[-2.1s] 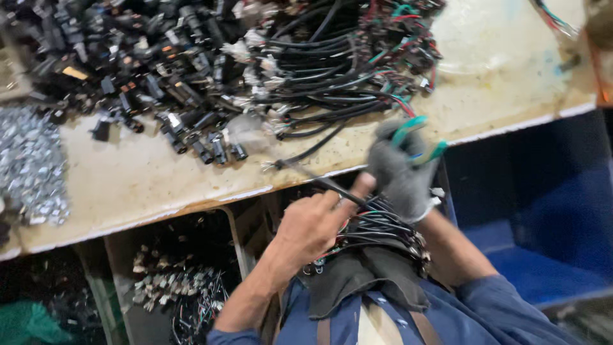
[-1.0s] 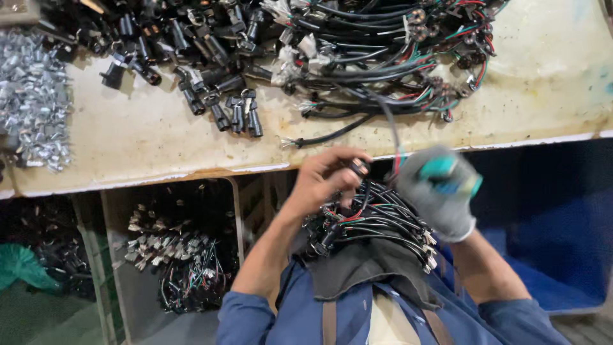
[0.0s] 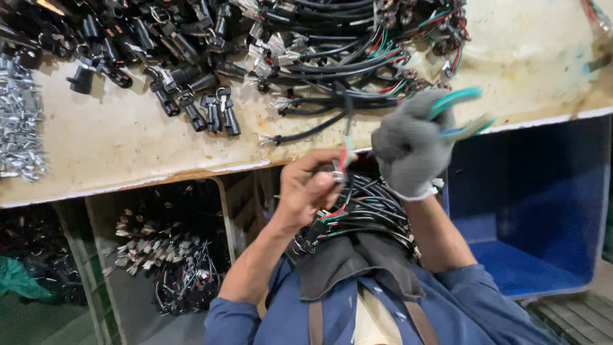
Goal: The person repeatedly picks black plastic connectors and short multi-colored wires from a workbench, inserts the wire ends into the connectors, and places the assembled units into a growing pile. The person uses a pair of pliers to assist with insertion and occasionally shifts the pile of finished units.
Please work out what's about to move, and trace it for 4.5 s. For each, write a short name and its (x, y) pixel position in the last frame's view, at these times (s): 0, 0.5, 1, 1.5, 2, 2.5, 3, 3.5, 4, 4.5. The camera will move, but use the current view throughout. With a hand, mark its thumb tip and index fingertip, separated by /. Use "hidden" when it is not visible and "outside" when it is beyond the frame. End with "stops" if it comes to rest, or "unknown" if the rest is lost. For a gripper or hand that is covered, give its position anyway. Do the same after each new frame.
teal-handled pliers: (450, 117) (460, 47) (405, 63) (390, 136) (371, 133) (376, 161) (413, 116) (319, 101) (384, 130) (389, 129)
black cable with colored wires: (349, 117) (399, 172) hidden hidden hidden hidden hidden hidden hidden hidden
black cable with colored wires: hidden hidden hidden (333, 119) (346, 108) (330, 124) (324, 132) (402, 168) (387, 247) (389, 233)
black plastic connector: hidden hidden hidden (232, 122) (329, 164) (335, 180) (327, 187) (332, 213) (336, 240) (350, 231)
black plastic connector: hidden hidden hidden hidden (207, 116) (207, 116) (207, 116) (207, 116) (207, 116) (224, 118)
left hand: (344, 183)/(354, 161) (343, 243)/(371, 210) (313, 236)/(317, 204) (248, 129)/(230, 113) (329, 175)/(334, 154) (346, 182)/(340, 158) (341, 190)/(337, 168) (336, 225)/(371, 192) (314, 262)/(327, 249) (239, 126)/(213, 111)
right hand: (398, 118)/(411, 123) (415, 57)/(422, 43) (404, 56)/(408, 44) (396, 145)/(391, 121) (382, 136)/(382, 115) (352, 170)/(360, 161) (380, 136)/(385, 134) (320, 99)/(320, 79) (394, 118)/(399, 110) (396, 136)/(404, 123)

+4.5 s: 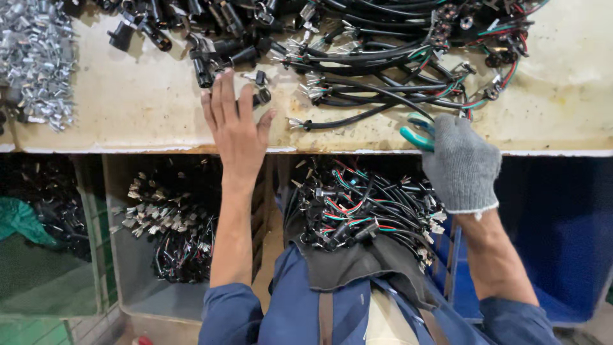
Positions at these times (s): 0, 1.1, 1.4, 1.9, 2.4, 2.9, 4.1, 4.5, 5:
teal-handled pliers: (422, 135) (444, 180) (418, 173) (370, 221) (389, 193) (479, 165) (407, 123) (388, 136) (394, 128)
black cable with colored wires: (388, 94) (371, 109) (378, 100) (357, 126) (313, 136) (329, 140) hidden hidden hidden
black plastic connector: (259, 98) (345, 174) (326, 173) (339, 188) (342, 189) (355, 191) hidden hidden hidden
black cable with colored wires: hidden hidden hidden hidden hidden hidden (354, 89) (348, 98) (345, 101)
black plastic connector: (202, 73) (202, 73) (202, 73) (202, 73) (202, 73) (202, 73) (219, 97) (301, 128) (316, 151)
left hand: (271, 109)/(248, 89) (345, 190)/(358, 156) (338, 169)/(348, 165) (351, 198)/(360, 170) (357, 199)/(364, 176) (366, 203)/(367, 175) (234, 105)/(204, 87) (326, 133)/(314, 114) (334, 150)/(336, 148)
right hand: (429, 143)/(439, 132) (399, 167)/(402, 161) (392, 166)/(394, 149) (376, 204)/(360, 185) (362, 182)/(363, 175) (426, 173)/(430, 175) (419, 121)/(416, 107) (400, 131)/(401, 120) (404, 128)/(406, 109)

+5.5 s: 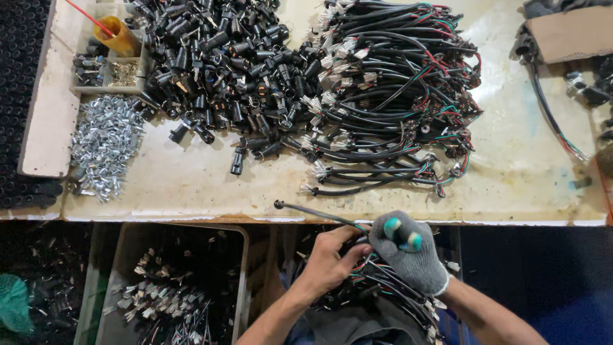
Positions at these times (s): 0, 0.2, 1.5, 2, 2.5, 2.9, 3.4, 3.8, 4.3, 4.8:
teal-handled pliers: (401, 235) (409, 239) (389, 209) (401, 222) (377, 253) (382, 237) (448, 229) (435, 194) (409, 195) (419, 225)
black cable with colored wires: hidden hidden (348, 190) (369, 252) (342, 189) (339, 195) (339, 206) (360, 219) hidden hidden
black plastic connector: (271, 149) (271, 149) (272, 156) (321, 217) (345, 241) (348, 240) (358, 248) hidden hidden hidden
left hand: (368, 249)/(367, 231) (367, 245)/(368, 229) (277, 157)/(272, 146) (321, 221)/(330, 205) (355, 252)/(358, 230) (361, 247)/(359, 224) (371, 260)/(372, 236) (368, 274)/(383, 235) (321, 224)/(322, 204) (292, 164)/(282, 155)
right hand: (372, 238)/(374, 233) (390, 231)/(394, 227) (399, 216)/(400, 205) (383, 231)/(379, 206) (363, 246)/(360, 229) (367, 234)/(368, 226) (413, 234)/(421, 230) (409, 205)/(414, 200) (422, 187)/(415, 174) (426, 225)/(420, 203)

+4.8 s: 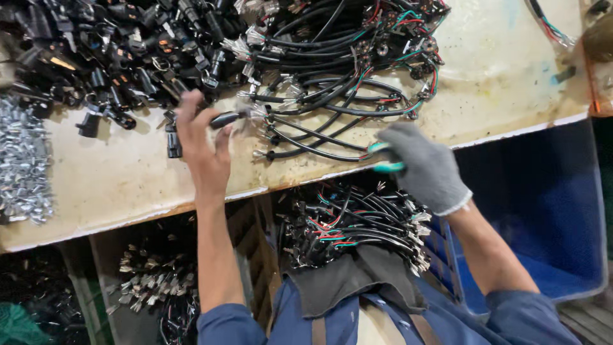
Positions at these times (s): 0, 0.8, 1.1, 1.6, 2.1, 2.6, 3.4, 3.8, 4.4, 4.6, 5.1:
teal-handled pliers: (388, 159) (349, 163) (353, 169) (374, 203) (462, 185) (332, 137) (377, 154) (393, 126) (426, 167) (438, 172) (346, 98)
black cable with colored wires: (321, 137) (309, 127) (312, 129) (304, 141) (294, 161) (391, 259) hidden hidden hidden hidden hidden
black plastic connector: (226, 119) (316, 183) (319, 192) (325, 195) (324, 208) hidden hidden hidden hidden hidden hidden
black cable with colored wires: hidden hidden hidden hidden hidden hidden (319, 123) (320, 116) (287, 148) (293, 161) (374, 246)
black plastic connector: hidden (181, 117) (181, 117) (181, 117) (181, 117) (181, 117) (195, 129) (307, 174) (325, 197) (325, 209) (313, 268)
left hand: (233, 123)/(217, 115) (320, 195)/(317, 169) (319, 197)/(326, 179) (324, 197)/(332, 183) (336, 212)/(337, 194) (329, 223)/(339, 180) (210, 131)/(188, 125) (316, 182)/(317, 157) (343, 202)/(340, 181) (342, 214)/(341, 188) (324, 251)/(325, 210)
right hand: (395, 156)/(385, 134) (358, 162)/(358, 146) (365, 162)/(358, 145) (354, 193)/(350, 187) (402, 194)/(402, 194) (325, 131)/(321, 116) (379, 147)/(384, 137) (379, 136)/(375, 124) (376, 182)/(382, 178) (392, 184)/(396, 184) (352, 86)/(346, 76)

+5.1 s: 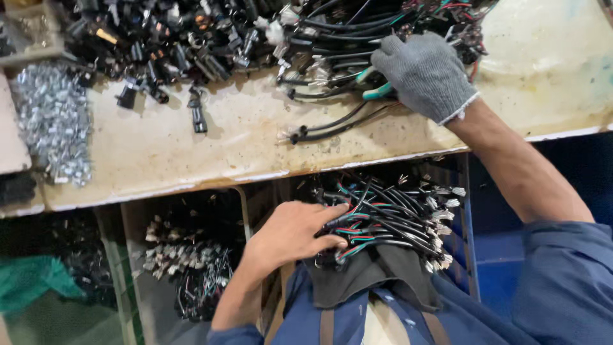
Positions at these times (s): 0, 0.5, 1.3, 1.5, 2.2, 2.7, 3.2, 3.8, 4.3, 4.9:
teal-handled pliers: (378, 85) (430, 143) (365, 161) (396, 140) (440, 168) (346, 116) (371, 136) (367, 136) (413, 148) (388, 163)
black plastic connector: (199, 120) (206, 116) (323, 179) (326, 184) (337, 195) hidden hidden hidden hidden hidden
black cable with colored wires: (335, 88) (326, 126) (316, 115) (313, 108) (312, 139) (375, 203) hidden hidden hidden hidden
black cable with colored wires: hidden hidden hidden hidden hidden hidden (340, 107) (338, 111) (349, 128) (331, 135)
black plastic connector: hidden hidden hidden hidden hidden hidden hidden (230, 80) (281, 130) (335, 179)
left hand: (341, 240)/(346, 199) (216, 115)/(196, 100) (329, 189)/(333, 167) (338, 187)/(345, 172) (348, 201)/(347, 185) (367, 248)/(393, 212) (275, 44)/outside (246, 90)/(220, 81) (290, 136)/(289, 110) (332, 179)/(349, 166)
right hand: (386, 73)/(382, 62) (415, 137)/(412, 116) (380, 163)/(372, 142) (372, 149)/(373, 137) (387, 177)/(383, 165) (358, 122)/(352, 105) (375, 132)/(373, 115) (379, 135)/(366, 113) (414, 143)/(402, 119) (397, 160)/(394, 149)

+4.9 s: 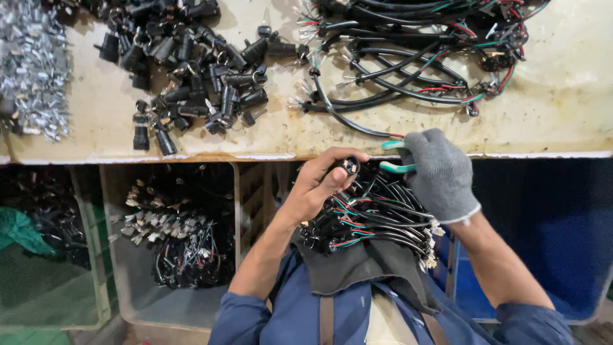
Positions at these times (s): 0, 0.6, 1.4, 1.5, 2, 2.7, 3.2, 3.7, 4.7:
teal-handled pliers: (398, 158) (407, 162) (465, 129) (462, 108) (451, 48) (388, 143) (469, 210) (537, 202) (387, 141)
black cable with colored wires: (343, 120) (323, 133) (335, 131) (333, 123) (402, 207) hidden hidden hidden hidden
black plastic connector: (346, 169) (354, 181) (355, 188) (362, 186) hidden hidden hidden hidden hidden
black cable with colored wires: hidden hidden hidden hidden hidden (368, 74) (369, 114) (332, 131) hidden
black plastic connector: (282, 48) (282, 48) (282, 48) (282, 48) (282, 48) (287, 52) (365, 171) (356, 184) hidden
left hand: (344, 170)/(361, 157) (365, 184)/(367, 163) (369, 192)/(368, 162) (373, 198)/(362, 143) (342, 214)/(347, 187) (284, 58)/(273, 46) (363, 178)/(377, 159) (369, 192)/(372, 172) (267, 46)/(238, 22)
right hand: (408, 156)/(408, 145) (375, 175)/(377, 166) (420, 149)/(423, 151) (411, 129)/(421, 123) (461, 30)/(472, 41) (393, 144)/(399, 126) (407, 175)/(409, 184) (482, 177)/(459, 201) (401, 135)/(406, 132)

